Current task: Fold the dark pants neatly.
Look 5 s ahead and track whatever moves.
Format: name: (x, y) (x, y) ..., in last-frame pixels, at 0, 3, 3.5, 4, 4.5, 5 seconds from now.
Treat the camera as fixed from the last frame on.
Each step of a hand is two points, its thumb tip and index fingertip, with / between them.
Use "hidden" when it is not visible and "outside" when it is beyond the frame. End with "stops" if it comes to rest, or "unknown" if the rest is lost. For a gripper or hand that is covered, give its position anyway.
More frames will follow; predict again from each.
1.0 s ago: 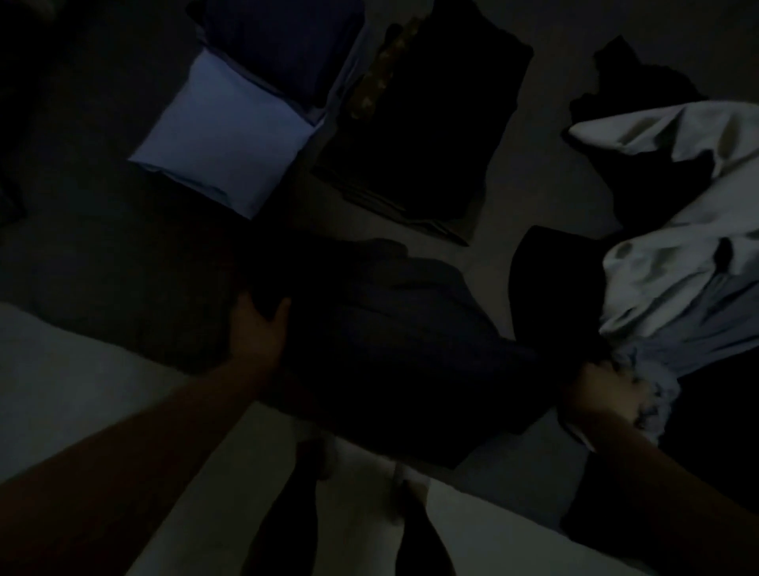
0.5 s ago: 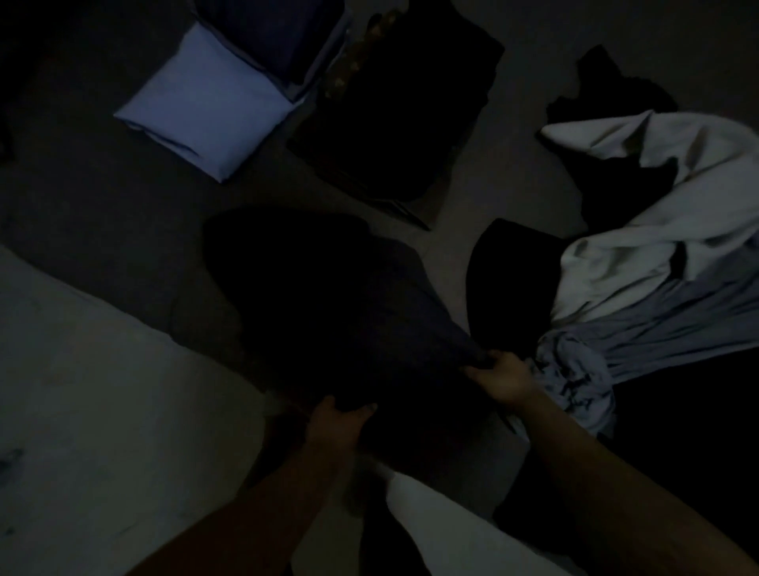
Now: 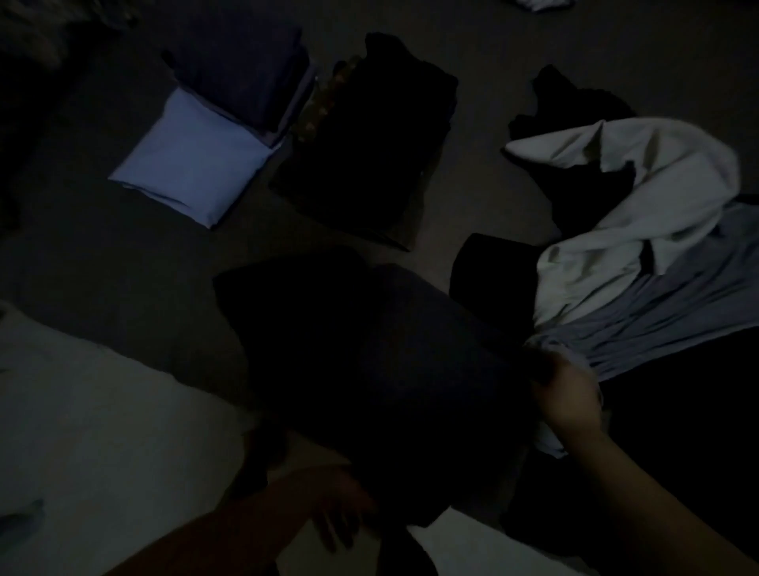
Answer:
dark pants: (385, 362) (346, 361) (350, 361) (351, 363) (352, 363) (383, 380)
left hand: (386, 517)/(366, 526) (264, 309)/(262, 307) (294, 376)/(276, 381) (287, 340)/(247, 324) (274, 278)/(255, 251) (320, 363)/(341, 340)
right hand: (533, 370)/(532, 365) (428, 476)/(434, 475) unknown

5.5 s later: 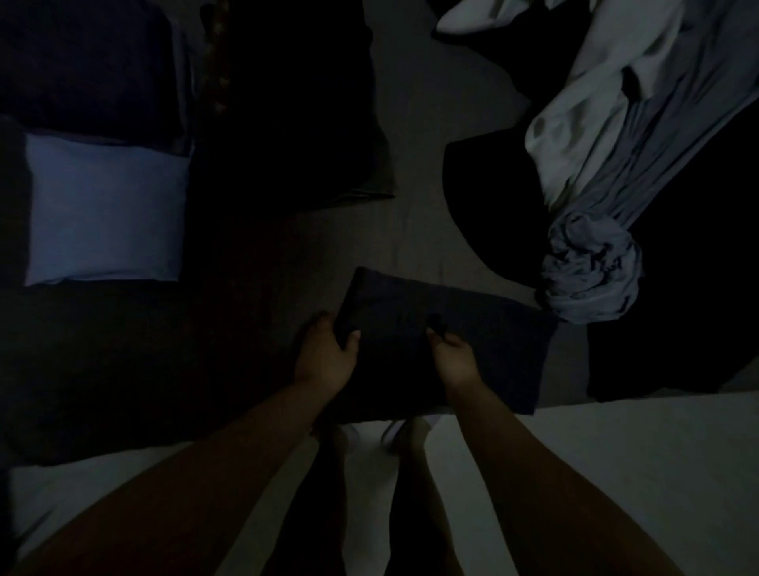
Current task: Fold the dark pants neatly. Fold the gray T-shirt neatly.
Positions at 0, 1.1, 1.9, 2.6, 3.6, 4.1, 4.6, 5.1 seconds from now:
dark pants: (433, 347) (432, 345) (483, 358) (491, 371) (105, 202) (92, 194) (103, 197) (100, 198)
left hand: (355, 330)/(335, 318) (364, 313)/(351, 306) (436, 346)/(432, 321) (479, 344)/(468, 327) (104, 224)/(134, 223) outside/(44, 173) (46, 184)/(9, 177) (175, 233)/(197, 230)
right hand: (428, 329)/(420, 339) (452, 301)/(446, 299) (503, 344)/(498, 332) (509, 349)/(512, 338) (97, 151)/(88, 131) (155, 202)/(197, 207) (150, 213)/(170, 189) (304, 245)/(286, 242)

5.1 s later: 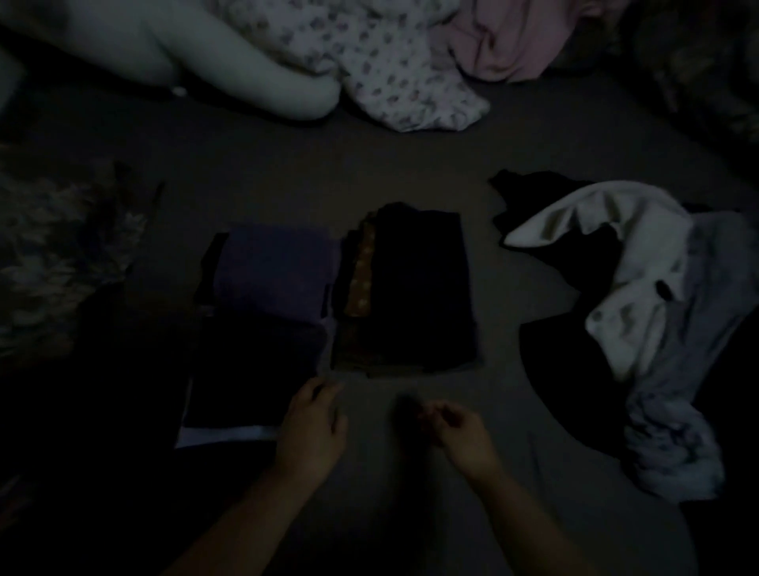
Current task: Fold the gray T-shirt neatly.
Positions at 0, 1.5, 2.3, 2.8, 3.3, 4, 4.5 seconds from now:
gray T-shirt: hidden (694, 369) outside outside outside outside outside
left hand: (340, 411)/(339, 401) (580, 456)/(584, 439) outside/(723, 348) outside outside unknown
right hand: (429, 418)/(416, 416) (648, 450)/(640, 462) outside outside outside outside unknown

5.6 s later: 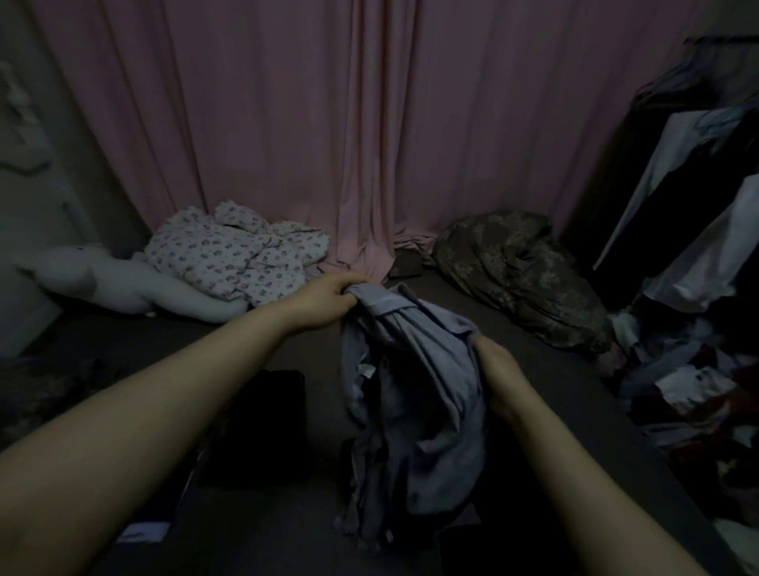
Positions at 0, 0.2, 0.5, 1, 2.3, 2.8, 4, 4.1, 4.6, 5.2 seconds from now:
gray T-shirt: (413, 404) (425, 404) (397, 390) (388, 403) (393, 443) (444, 421) (428, 388) (435, 384) (445, 402) (429, 362)
left hand: (358, 293)/(382, 290) (334, 278)/(350, 284) (353, 258)/(347, 272) (421, 292)/(411, 279) (383, 409)/(383, 400) (353, 322)/(357, 326) (329, 457)/(359, 470) (346, 439)/(373, 455) (329, 382)/(343, 384) (309, 337)/(329, 358)
right hand: (465, 340)/(449, 345) (481, 311)/(469, 319) (480, 308)/(471, 321) (424, 284)/(410, 268) (408, 345)/(393, 339) (490, 316)/(486, 332) (458, 250)/(454, 262) (468, 250)/(462, 261) (557, 278)/(552, 290) (557, 228)/(544, 237)

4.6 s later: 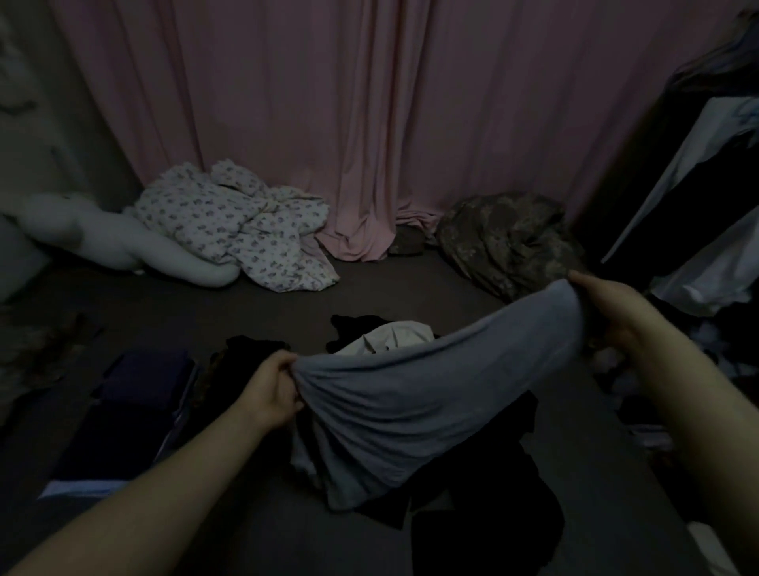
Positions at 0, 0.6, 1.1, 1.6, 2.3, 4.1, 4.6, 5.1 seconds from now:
gray T-shirt: (421, 392) (408, 348) (384, 346) (383, 358) (301, 391) hidden hidden (263, 520)
left hand: (301, 360)/(314, 363) (282, 310)/(302, 334) (238, 249)/(246, 262) (210, 233)/(207, 225) (88, 312)/(104, 274) unknown
right hand: (559, 268)/(552, 281) (566, 211)/(551, 221) (585, 224)/(578, 234) (571, 282)/(570, 299) (495, 319)/(486, 312) unknown

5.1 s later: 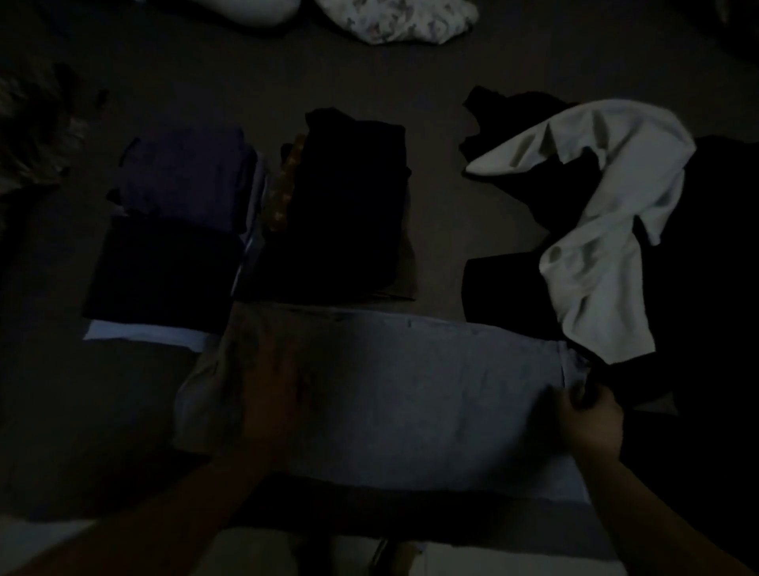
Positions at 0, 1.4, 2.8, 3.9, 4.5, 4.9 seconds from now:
gray T-shirt: (397, 398) (328, 394) (378, 393) (401, 402) (359, 401) (331, 400)
left hand: (313, 378)/(292, 373) (363, 383)/(372, 395) (346, 428)/(346, 381) (370, 401)/(348, 386) unknown
right hand: (552, 388)/(578, 394) (388, 406)/(400, 376) (316, 363)/(333, 356) (431, 393)/(445, 385) unknown

